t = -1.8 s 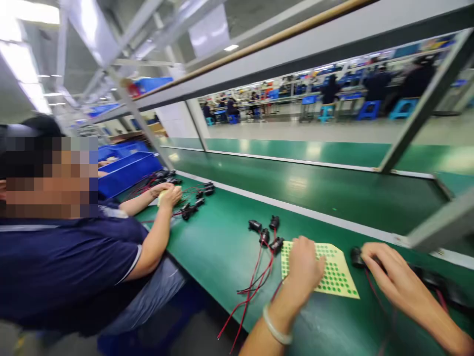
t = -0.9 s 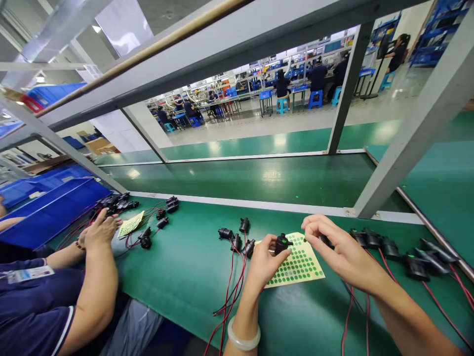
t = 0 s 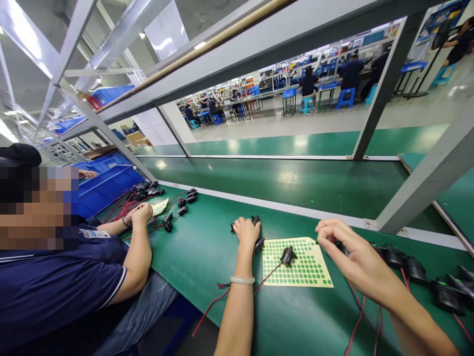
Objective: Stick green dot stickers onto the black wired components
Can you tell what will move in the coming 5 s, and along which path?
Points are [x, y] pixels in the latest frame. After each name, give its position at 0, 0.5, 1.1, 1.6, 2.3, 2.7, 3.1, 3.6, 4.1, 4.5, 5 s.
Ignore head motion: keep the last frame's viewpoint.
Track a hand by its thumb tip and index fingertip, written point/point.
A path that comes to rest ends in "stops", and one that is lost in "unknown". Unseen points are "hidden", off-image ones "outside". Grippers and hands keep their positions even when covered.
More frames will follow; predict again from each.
black wired component: [256, 221] [272, 227] [300, 246] [303, 249] [303, 249] [297, 248] [290, 251] [288, 250] [300, 253] stops
green dot sticker: [317, 241] [331, 247] [316, 244] hidden hidden [316, 243] [306, 246] [305, 244] [306, 252] [301, 252] [298, 251]
left hand: [258, 224]/[254, 225] [282, 228]/[274, 216] [308, 250]/[303, 237] [312, 255]/[303, 238] [311, 254]/[303, 238] [309, 248]/[298, 239] [308, 251]/[297, 242] [304, 248]/[296, 243] [305, 255]/[304, 244] stops
right hand: [320, 239]/[324, 248] [334, 241]/[337, 255] [320, 239]/[321, 250] [313, 248]/[311, 252] [311, 247]/[306, 248] [320, 238]/[319, 243] [309, 243]/[310, 250] [310, 244]/[310, 249] [313, 253]/[311, 260] [309, 252]/[307, 256] [305, 250]/[303, 251]

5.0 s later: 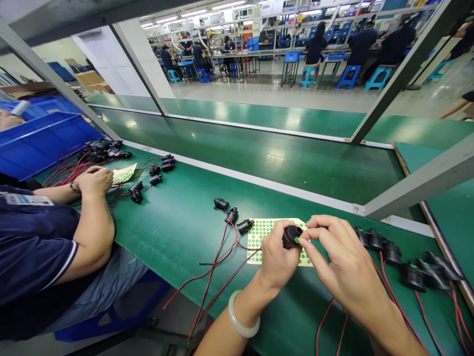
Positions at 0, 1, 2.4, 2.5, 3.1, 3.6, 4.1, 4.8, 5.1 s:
black wired component: [292, 236] [288, 234] [298, 244] [297, 244] [289, 235] [291, 233] [284, 229] [288, 234] [283, 233]
green dot sticker: [297, 239] [292, 237] hidden hidden [291, 237] [294, 236] [285, 229] [284, 232] [283, 234]
left hand: [296, 239]/[297, 229] [294, 238]/[293, 230] [300, 243]/[305, 234] [298, 242]/[304, 235] [291, 240]/[295, 230] [289, 239]/[295, 227] [289, 235]/[288, 230] stops
right hand: [305, 239]/[302, 240] [305, 241]/[304, 237] [301, 246]/[303, 241] [301, 247]/[302, 240] [299, 238]/[293, 230] [288, 235]/[286, 228] [302, 241]/[291, 236] [296, 243]/[280, 234] [306, 233]/[299, 225]

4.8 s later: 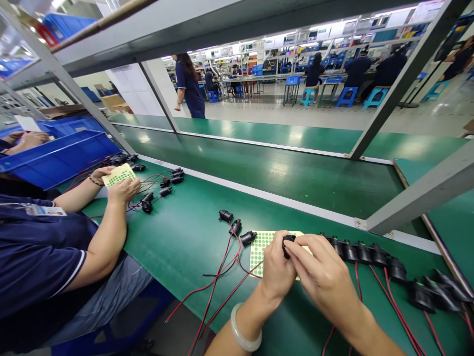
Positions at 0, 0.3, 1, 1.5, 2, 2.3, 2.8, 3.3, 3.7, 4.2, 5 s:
black wired component: [289, 245] [285, 244] [285, 244] [289, 243] [293, 237] [291, 235] [291, 236] [297, 244] [299, 246] [298, 246] [310, 243]
green dot sticker: [286, 244] [285, 245] [286, 246] [288, 242] [290, 240] [292, 239] [294, 236] [302, 244] [305, 249] [302, 244] hidden
left hand: [291, 244]/[293, 241] [292, 246]/[290, 242] [292, 247]/[292, 243] [290, 247]/[293, 241] [295, 236]/[298, 232] [298, 238]/[300, 225] [298, 245]/[291, 224] [304, 254]/[298, 230] [304, 257]/[300, 232] [309, 260]/[303, 234] [303, 241]/[307, 233]
right hand: [296, 253]/[281, 244] [305, 244]/[299, 235] [291, 245]/[281, 228] [289, 245]/[279, 231] [304, 231]/[297, 217] [301, 239]/[287, 227] [314, 246]/[308, 231] [307, 247]/[304, 247] [304, 250]/[306, 245] [307, 252]/[303, 244] [313, 256]/[305, 228]

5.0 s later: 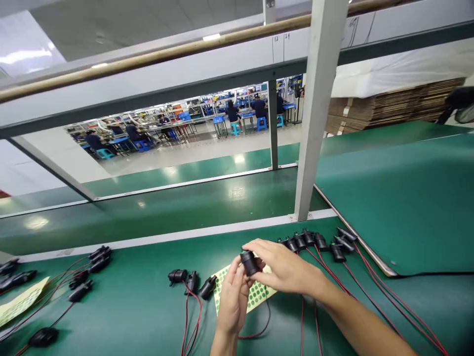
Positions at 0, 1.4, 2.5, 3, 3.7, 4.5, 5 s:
left hand: [242, 264]/[247, 253] [258, 276]/[251, 257] [259, 278]/[250, 257] [257, 277]/[250, 256] [258, 276]/[249, 255] [243, 262]/[250, 262] [243, 262]/[249, 261]
right hand: [256, 272]/[241, 251] [264, 255]/[260, 252] [263, 257]/[254, 253] [262, 256]/[254, 252] [257, 259]/[251, 255] [250, 261]/[247, 261] [250, 264]/[242, 264]

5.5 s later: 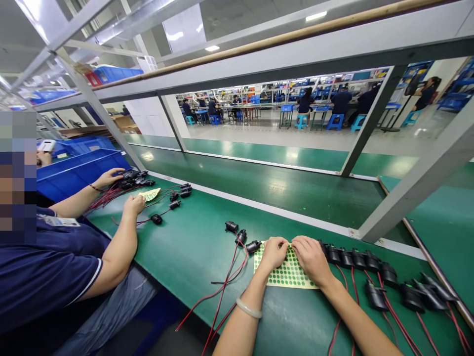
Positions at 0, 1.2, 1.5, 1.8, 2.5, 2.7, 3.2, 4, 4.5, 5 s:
black wired component: [253, 247] [272, 263] [292, 290] [302, 303] [309, 301] [308, 301] [308, 302] [306, 308] [292, 316] [307, 320]
green dot sticker: hidden hidden [357, 296] [349, 301] [331, 312] [330, 311] [328, 314] [328, 320] [307, 328] [325, 330]
left hand: [287, 243]/[292, 247] [276, 269]/[279, 249] [310, 304]/[295, 279] [318, 315]/[301, 291] [322, 313]/[314, 289] [320, 314]/[314, 289] [319, 318]/[316, 290] [319, 322]/[311, 294] [314, 328]/[296, 305] [322, 335]/[313, 307]
right hand: [294, 247]/[289, 247] [371, 266]/[364, 266] [365, 295]/[357, 301] [343, 318]/[341, 328] [341, 314]/[333, 313] [341, 314]/[333, 315] [340, 319]/[333, 317] [367, 337]/[340, 333] [358, 324]/[343, 315] [362, 351]/[340, 345]

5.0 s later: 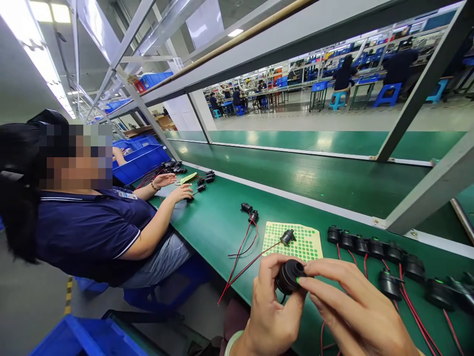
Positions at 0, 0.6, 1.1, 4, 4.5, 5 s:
black wired component: [290, 276] [287, 275] [292, 281] [321, 225] hidden hidden
green dot sticker: [298, 280] [290, 274] [294, 280] hidden hidden hidden
left hand: [300, 287]/[293, 264] [300, 281]/[288, 264] [311, 293]/[294, 268] [313, 223]/[308, 212] [307, 242]/[308, 229] [308, 242]/[304, 224]
right hand: [326, 297]/[304, 287] [319, 289]/[298, 280] [325, 301]/[302, 288] outside [317, 229]/[307, 224] [320, 233]/[310, 224]

